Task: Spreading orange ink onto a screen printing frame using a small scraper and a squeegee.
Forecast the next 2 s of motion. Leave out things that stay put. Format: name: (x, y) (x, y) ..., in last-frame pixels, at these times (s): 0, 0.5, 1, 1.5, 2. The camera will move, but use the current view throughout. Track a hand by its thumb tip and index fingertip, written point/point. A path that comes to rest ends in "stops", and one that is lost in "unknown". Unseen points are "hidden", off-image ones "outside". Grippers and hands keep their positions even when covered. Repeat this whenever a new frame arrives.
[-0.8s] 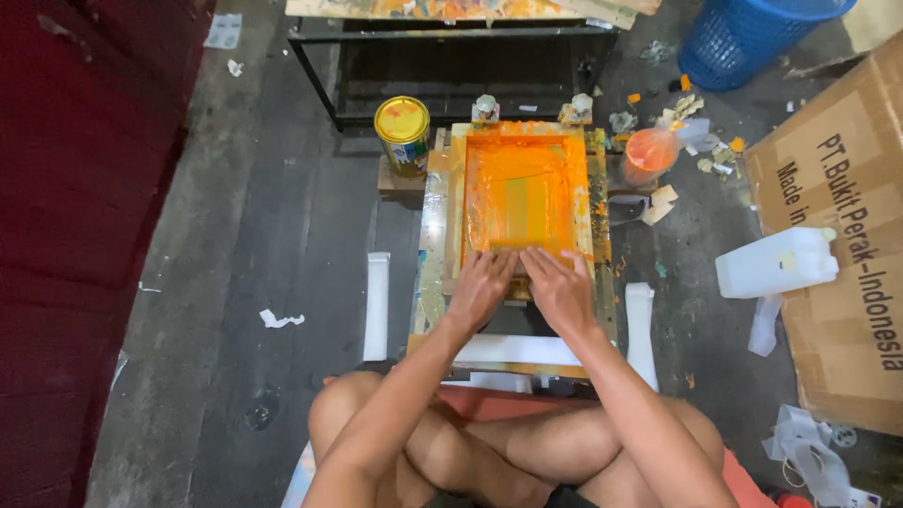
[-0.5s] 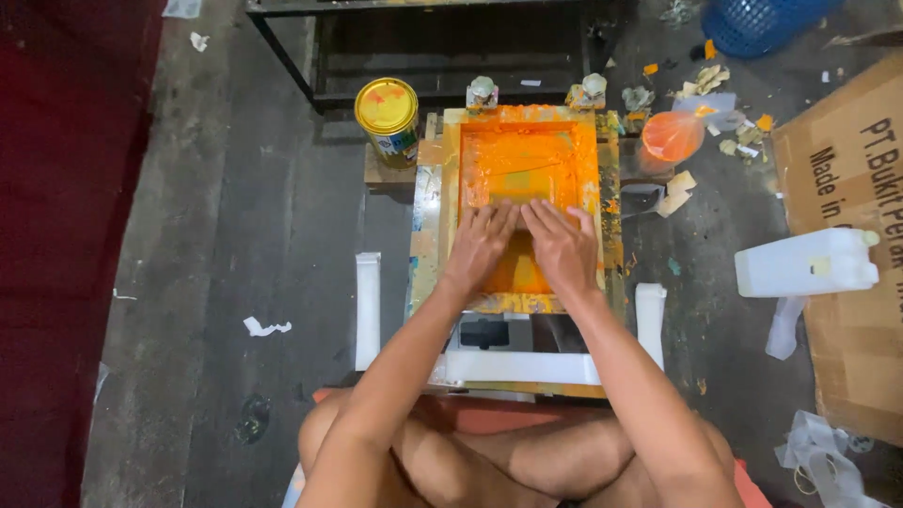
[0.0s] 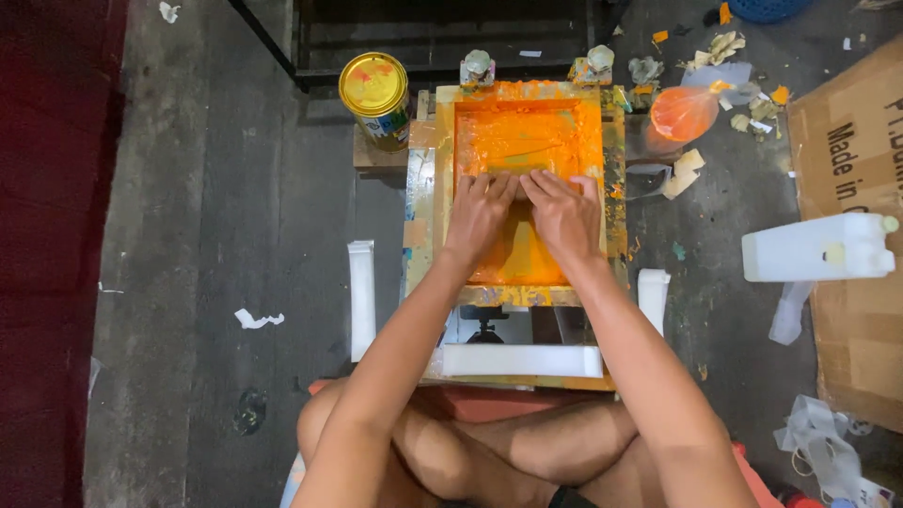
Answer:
wooden squeegee: (519, 183) (517, 270) (517, 280) (513, 287) (514, 288)
orange-inked wooden screen printing frame: (519, 192) (521, 199) (523, 206) stops
left hand: (502, 195)/(517, 179) (501, 279)/(503, 279) (499, 294)/(502, 287) (503, 301)/(507, 300) (499, 303)/(505, 303)
right hand: (538, 198)/(523, 181) (538, 284)/(524, 266) (539, 299)/(525, 289) (535, 305)/(523, 286) (530, 307)/(525, 291)

